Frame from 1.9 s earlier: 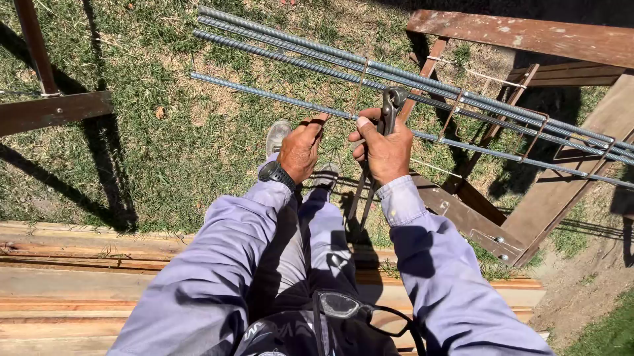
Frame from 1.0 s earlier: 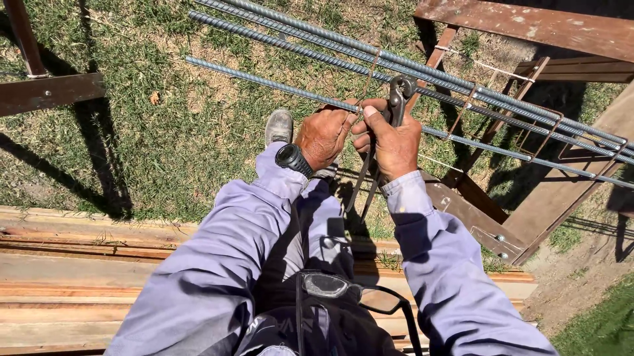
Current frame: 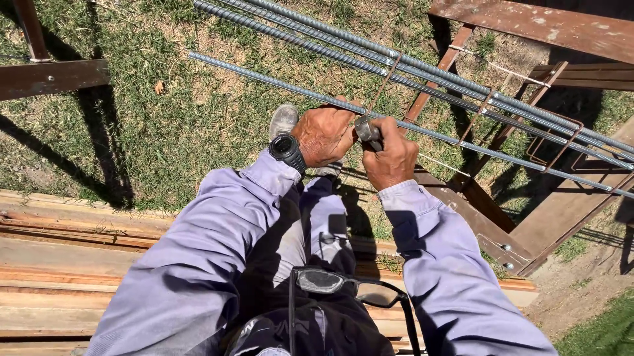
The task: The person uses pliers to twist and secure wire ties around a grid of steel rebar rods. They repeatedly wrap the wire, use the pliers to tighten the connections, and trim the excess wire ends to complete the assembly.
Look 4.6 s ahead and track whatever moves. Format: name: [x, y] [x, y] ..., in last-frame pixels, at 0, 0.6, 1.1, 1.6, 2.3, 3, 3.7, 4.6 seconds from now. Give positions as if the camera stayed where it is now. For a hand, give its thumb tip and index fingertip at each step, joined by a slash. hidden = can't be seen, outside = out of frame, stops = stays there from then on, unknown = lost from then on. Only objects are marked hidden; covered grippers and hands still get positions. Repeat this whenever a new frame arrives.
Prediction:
dark long-handled tie pliers: [369, 135] [401, 143] [389, 145] [382, 148] [384, 149] [386, 139] [378, 132] [380, 112]
left hand: [357, 126]/[362, 110] [361, 122]/[355, 110] [359, 118]/[354, 109] [359, 118]/[356, 110] [362, 117]/[356, 110] [359, 122]/[354, 122] [359, 147]/[362, 145] [349, 159]/[362, 167]
right hand: [371, 135]/[375, 129] [372, 130]/[376, 132] [387, 106]/[371, 93] [390, 105]/[381, 103] [387, 101]/[377, 104] [362, 118]/[372, 113] [358, 104]/[369, 106] [350, 114]/[362, 108]

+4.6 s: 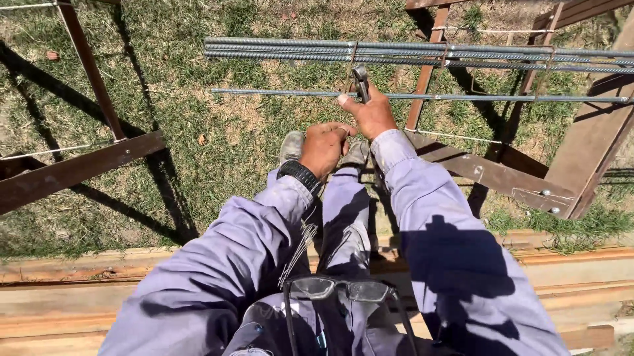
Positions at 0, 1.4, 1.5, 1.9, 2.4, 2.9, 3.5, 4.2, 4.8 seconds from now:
dark long-handled tie pliers: [363, 91] [350, 162] [358, 174] [530, 220] outside outside outside outside [590, 169]
bundle of thin tie wires: [300, 247] [299, 249] [299, 247] [302, 232] [305, 215] [308, 197] [309, 205] [310, 214] [305, 223]
left hand: [343, 132]/[356, 136] [343, 129]/[354, 132] [345, 128]/[358, 133] [341, 127]/[351, 134] [327, 110]/[327, 119] [340, 133]/[344, 135] [344, 131]/[347, 138] [348, 140]/[351, 141] [347, 144]/[348, 144]
right hand: [338, 99]/[348, 93] [362, 206]/[355, 188] [365, 213]/[357, 195] [484, 263]/[492, 244] outside outside outside outside [617, 202]/[619, 198]

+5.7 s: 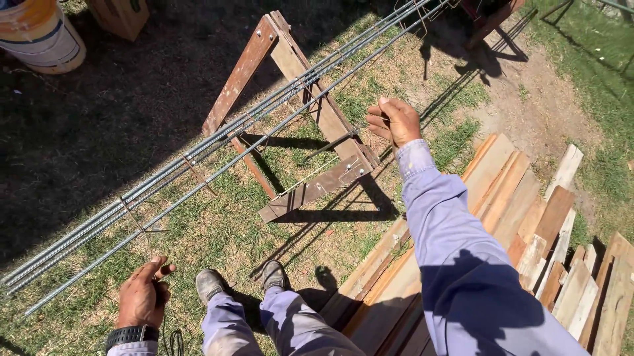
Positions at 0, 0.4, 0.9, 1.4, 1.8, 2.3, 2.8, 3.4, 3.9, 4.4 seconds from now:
steel long-handled tie pliers: hidden hidden hidden hidden [286, 209] [233, 272] [200, 258] [199, 262] [192, 269] [190, 251]
bundle of thin tie wires: [172, 336] [173, 340] [175, 349] outside [190, 352] [203, 352] [212, 348] [220, 343] [219, 342] hidden
left hand: [157, 263]/[165, 259] [156, 262]/[163, 258] [157, 264]/[165, 261] [162, 261]/[168, 263] [163, 263]/[173, 261] [165, 264]/[175, 262] [169, 258]/[178, 255] [177, 257]/[185, 254] [192, 266]/[190, 271] [203, 239]/[201, 251]
right hand: [379, 100]/[380, 100] [388, 44]/[406, 34] unknown

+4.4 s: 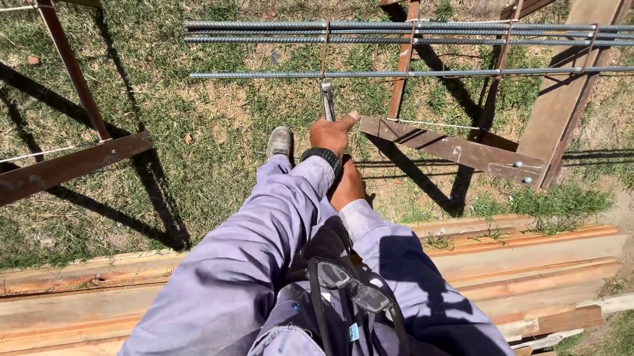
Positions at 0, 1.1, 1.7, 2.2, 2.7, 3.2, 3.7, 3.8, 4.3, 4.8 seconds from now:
steel long-handled tie pliers: [330, 119] [333, 136] [333, 159] [343, 163] [379, 144] outside [532, 79] [504, 76] [462, 67] hidden
steel rebar cage with stirrups: [411, 47] [411, 47] [411, 47] [411, 47] [411, 47] [411, 47] [411, 47] [411, 47] [442, 51] [418, 46]
bundle of thin tie wires: hidden hidden [337, 219] [359, 226] [386, 243] hidden hidden hidden [253, 125] [259, 104]
left hand: [355, 121]/[342, 129] [354, 138]/[339, 144] [349, 139]/[345, 152] [357, 130]/[354, 146] [396, 159]/[394, 163] [397, 167]/[380, 171] [276, 57]/[266, 58] [276, 53]/[262, 44] [253, 56]/[247, 80] [219, 37]/[234, 41]
right hand: [332, 179]/[336, 171] [339, 198]/[344, 190] [322, 193]/[328, 200] [336, 200]/[338, 197] [382, 188]/[368, 197] [515, 247]/[519, 206] [545, 52]/[527, 57] [503, 48]/[495, 54] [479, 44]/[490, 39] [412, 25]/[414, 23]

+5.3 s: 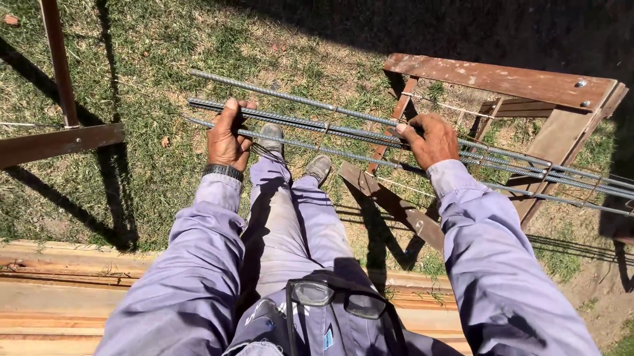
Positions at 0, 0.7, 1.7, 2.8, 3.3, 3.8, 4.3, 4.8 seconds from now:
steel rebar cage with stirrups: [401, 143] [381, 134] [447, 144] [462, 157] [424, 145] [397, 141] [384, 134] [378, 141]
bundle of thin tie wires: [260, 148] [261, 149] [271, 139] [270, 143] [269, 142] [264, 147] [261, 145] [259, 154]
left hand: [235, 96]/[242, 103] [239, 98]/[243, 103] [243, 89]/[248, 97] [244, 90]/[240, 99] [246, 92]/[250, 102] [242, 93]/[250, 101] [246, 98]/[253, 103] [243, 104]/[249, 114]
right hand: [402, 127]/[409, 124] [331, 104]/[332, 108] [430, 178]/[451, 170] [529, 168]/[516, 167] [533, 193]/[535, 199] [340, 96]/[340, 106] [334, 95]/[333, 106] [331, 102]/[336, 101]

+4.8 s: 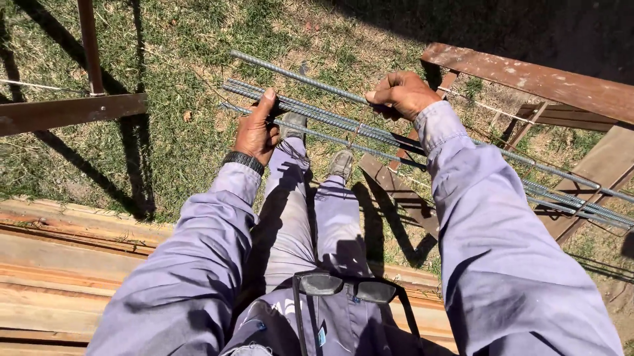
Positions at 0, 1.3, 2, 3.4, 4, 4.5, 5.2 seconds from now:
steel rebar cage with stirrups: [416, 146] [429, 145] stops
bundle of thin tie wires: [285, 146] [270, 222] [304, 231] [320, 215] [320, 216] [321, 213] hidden
left hand: [274, 93]/[279, 103] [299, 159]/[310, 156] [342, 133]/[347, 108] [366, 104]/[369, 113] [366, 107]/[364, 121] [370, 105]/[367, 120] [364, 110]/[365, 119]
right hand: [369, 98]/[374, 97] [367, 96]/[373, 92] [365, 95]/[372, 90] [372, 99]/[379, 99] [373, 114]/[379, 118] [379, 114]/[385, 99] [365, 106]/[372, 112]

